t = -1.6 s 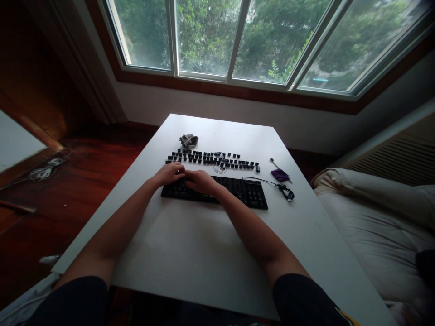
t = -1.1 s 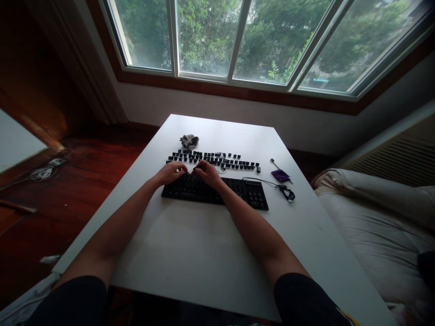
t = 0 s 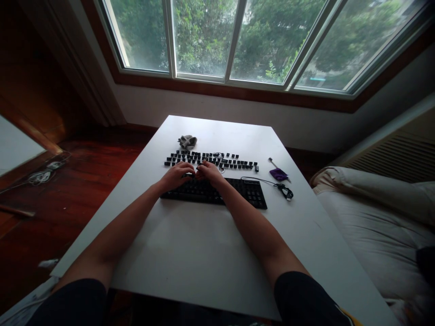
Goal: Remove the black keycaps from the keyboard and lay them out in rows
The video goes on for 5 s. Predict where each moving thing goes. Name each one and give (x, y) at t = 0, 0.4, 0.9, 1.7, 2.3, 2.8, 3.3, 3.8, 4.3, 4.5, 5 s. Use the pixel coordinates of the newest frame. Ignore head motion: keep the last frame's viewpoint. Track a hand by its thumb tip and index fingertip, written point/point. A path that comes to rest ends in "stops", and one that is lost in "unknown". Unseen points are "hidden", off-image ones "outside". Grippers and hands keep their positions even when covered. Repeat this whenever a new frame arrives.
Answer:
black keycap puller: (198, 169) (200, 168) (201, 167) (192, 171) (186, 179) (194, 177) (199, 173) stops
black keycap: (194, 173) (187, 163) (183, 161) hidden hidden hidden hidden hidden hidden hidden hidden
black keycap: hidden hidden hidden hidden hidden (190, 182) (195, 179) (197, 177) (185, 163) stops
left hand: (192, 178)/(195, 176) (187, 167)/(189, 163) (183, 165)/(185, 162) (184, 171)/(186, 171) (185, 176)/(187, 176) (184, 187)/(187, 184) (189, 185)/(196, 178) (192, 180)/(195, 178) (185, 166)/(188, 164) stops
right hand: (198, 168)/(199, 167) (199, 168)/(201, 168) (199, 168)/(201, 168) (192, 174)/(194, 175) (188, 185)/(187, 183) (193, 180)/(195, 179) (197, 174)/(201, 175) (201, 172)/(204, 173) stops

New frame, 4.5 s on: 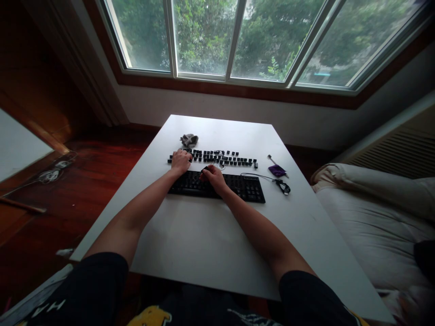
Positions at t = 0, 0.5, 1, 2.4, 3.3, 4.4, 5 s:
black keycap puller: (203, 170) (203, 170) (196, 170) (191, 169) (200, 170) (212, 168) (217, 168)
black keycap: hidden hidden hidden hidden (195, 176) (207, 173) (195, 160)
left hand: (190, 162)/(192, 161) (189, 164)/(191, 162) (190, 174)/(193, 172) (188, 170)/(190, 169) (192, 179)/(193, 177) (204, 177)/(207, 175) (195, 163)/(197, 162)
right hand: (203, 170)/(206, 171) (202, 171)/(205, 170) (197, 174)/(197, 172) (194, 176)/(191, 174) (198, 174)/(199, 173) (210, 170)/(212, 169) (216, 169)/(218, 170)

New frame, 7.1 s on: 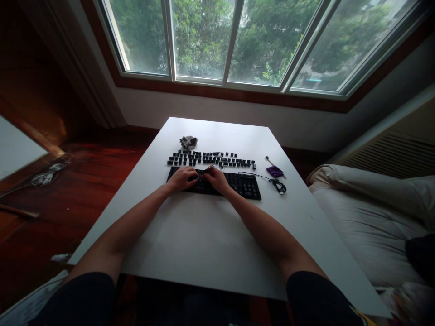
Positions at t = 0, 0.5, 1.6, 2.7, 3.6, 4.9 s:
black keycap puller: (205, 171) (207, 168) (214, 166) (210, 166) (200, 171) (213, 167)
black keycap: (200, 177) (203, 173) (203, 166) (198, 162) hidden hidden
left hand: (196, 181)/(199, 178) (198, 179)/(204, 172) (203, 169)/(204, 167) (197, 165)/(198, 165) (196, 178)/(197, 177) (203, 176)/(209, 170)
right hand: (204, 175)/(205, 174) (207, 171)/(209, 169) (214, 169)/(215, 166) (210, 169)/(211, 166) (202, 178)/(201, 175) (213, 167)/(217, 167)

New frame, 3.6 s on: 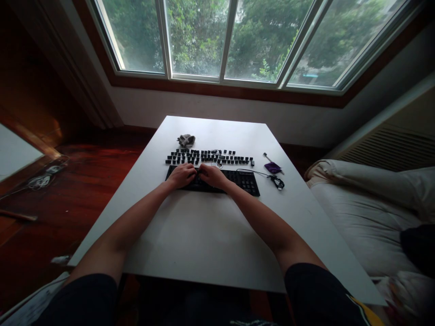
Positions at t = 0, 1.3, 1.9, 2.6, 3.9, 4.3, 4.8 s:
black keycap puller: (198, 168) (212, 164) (212, 163) (219, 163) stops
black keycap: hidden (207, 169) (208, 168) (209, 161) (200, 160) stops
left hand: (195, 176)/(196, 175) (202, 174)/(207, 168) (206, 174)/(209, 171) (208, 166)/(210, 162) (200, 163)/(202, 159) (198, 163)/(200, 162) (196, 159)/(198, 160)
right hand: (201, 175)/(200, 173) (212, 165)/(215, 165) (211, 162)/(214, 164) (220, 160)/(222, 162) (221, 163)/(223, 165) stops

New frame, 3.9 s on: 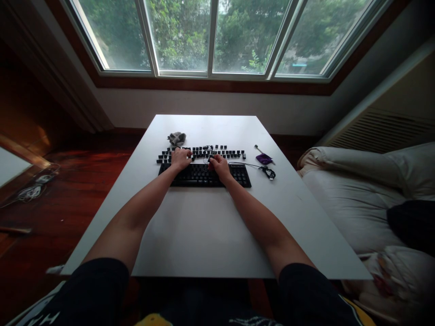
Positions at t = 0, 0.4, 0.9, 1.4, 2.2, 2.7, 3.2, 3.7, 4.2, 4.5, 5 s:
black keycap puller: (210, 159) (210, 159) (210, 158) (196, 160) (198, 166) (202, 163) (203, 162) (205, 163) (213, 161) stops
black keycap: hidden hidden hidden hidden (194, 171) (197, 169) (201, 168) (202, 168) (198, 156) stops
left hand: (190, 160)/(192, 156) (188, 161)/(190, 159) (186, 157)/(188, 157) (188, 170)/(191, 169) (191, 173)/(193, 170) (194, 174)/(197, 170) (197, 174)/(201, 171) (201, 174)/(204, 171) (197, 159)/(199, 158) stops
right hand: (210, 158)/(213, 160) (209, 158)/(213, 160) (210, 159)/(213, 160) (195, 164)/(197, 162) (199, 170)/(199, 169) (201, 164)/(204, 164) (202, 163)/(204, 163) (204, 164)/(205, 163) (214, 160)/(216, 160) stops

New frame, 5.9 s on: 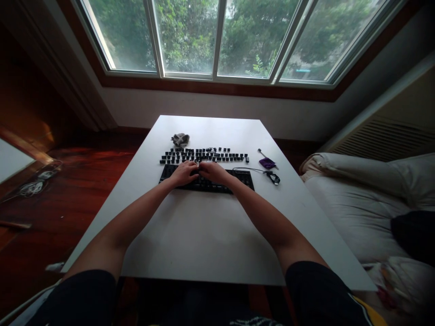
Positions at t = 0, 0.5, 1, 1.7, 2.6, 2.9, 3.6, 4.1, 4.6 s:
black keycap puller: (200, 167) (207, 170) (209, 167) (210, 166) (214, 166) stops
black keycap: hidden (204, 176) (205, 172) (207, 171) (212, 171) stops
left hand: (198, 176)/(200, 172) (201, 180)/(203, 178) (202, 178)/(206, 171) (205, 178)/(209, 175) (211, 179)/(216, 177) (211, 179)/(217, 175) (211, 178)/(217, 176) (210, 179)/(217, 174) (210, 177)/(216, 173)
right hand: (201, 174)/(200, 173) (207, 174)/(207, 174) (209, 168)/(211, 169) (210, 167)/(211, 167) (212, 167)/(214, 168) stops

